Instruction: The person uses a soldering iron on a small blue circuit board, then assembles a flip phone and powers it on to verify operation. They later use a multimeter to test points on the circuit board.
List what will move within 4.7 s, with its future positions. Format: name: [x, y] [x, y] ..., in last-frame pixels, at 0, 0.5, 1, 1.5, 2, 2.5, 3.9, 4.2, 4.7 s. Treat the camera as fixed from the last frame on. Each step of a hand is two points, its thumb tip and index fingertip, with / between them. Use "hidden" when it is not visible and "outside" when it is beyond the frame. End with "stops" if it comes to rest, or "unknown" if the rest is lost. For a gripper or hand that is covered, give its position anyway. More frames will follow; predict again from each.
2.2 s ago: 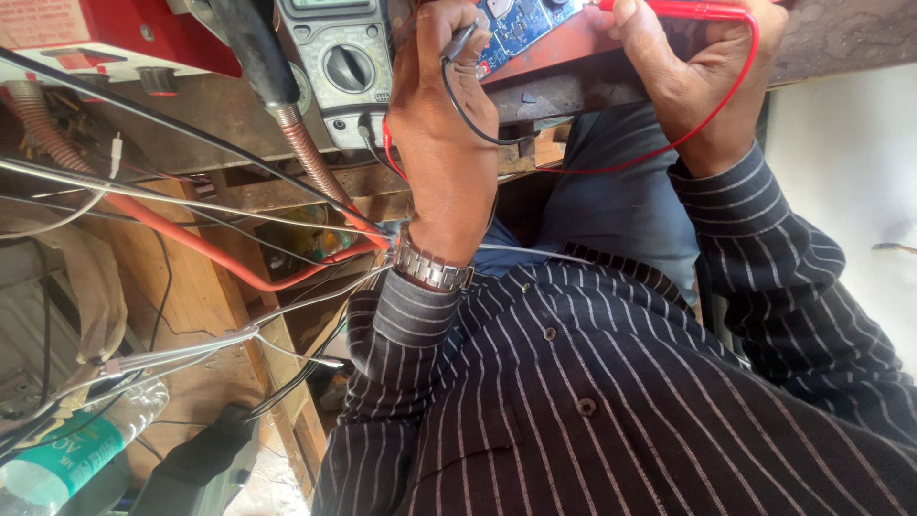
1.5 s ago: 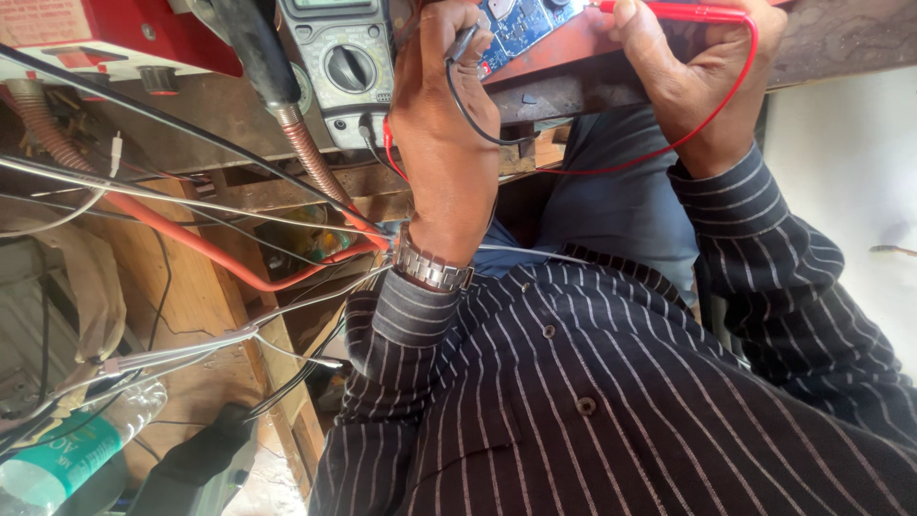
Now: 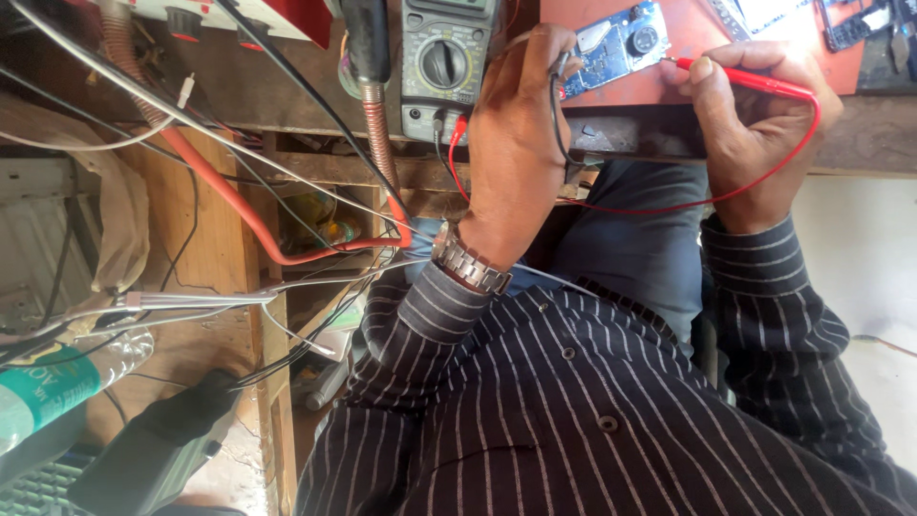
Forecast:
red multimeter probe: [742, 77] [695, 91] [731, 65] [780, 47] [751, 63] [737, 55] [724, 50] [733, 41] [714, 67]
black multimeter probe: [560, 66] [549, 79] [546, 79] [569, 66] [572, 54] [556, 45] [535, 63] [543, 59] [547, 59]
left hand: [551, 85]/[564, 41] [573, 77]/[565, 60] [583, 78]/[576, 65] [610, 71]/[604, 53] [617, 57]/[607, 41] [599, 46]/[583, 35] [574, 53]/[565, 43] [576, 55]/[569, 43] [575, 54]/[574, 42]
right hand: [706, 56]/[707, 62] [666, 85]/[667, 61] [687, 51]/[673, 25] [757, 41]/[739, 55] [719, 49]/[726, 49] [703, 51]/[705, 38] [684, 49]/[685, 38] [689, 46]/[683, 42] [677, 69]/[681, 69]

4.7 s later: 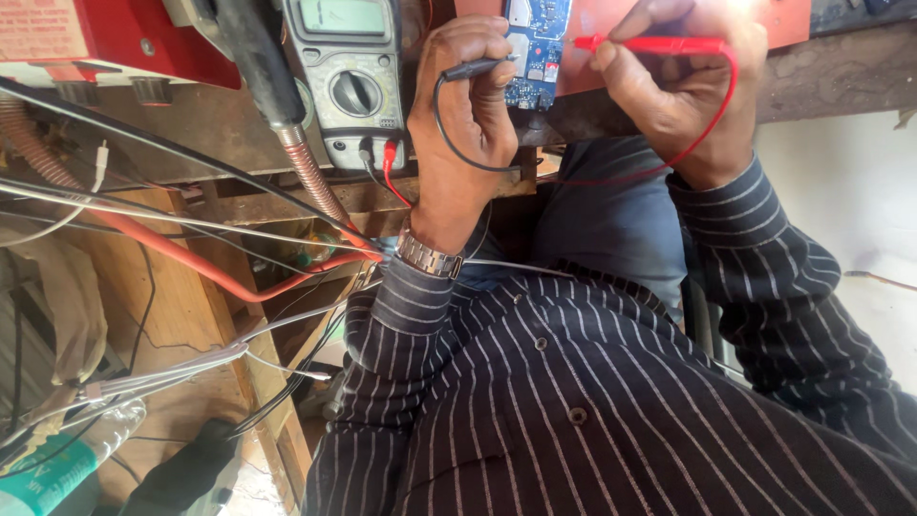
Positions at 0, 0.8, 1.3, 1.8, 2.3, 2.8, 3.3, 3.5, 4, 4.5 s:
red multimeter probe: [651, 44] [639, 56] stops
right hand: [613, 52]/[617, 52] [603, 57]/[611, 56] [595, 60]/[605, 63] [592, 58]/[604, 57] [606, 58]/[607, 63] [611, 60]/[602, 74] [608, 62]/[609, 70] stops

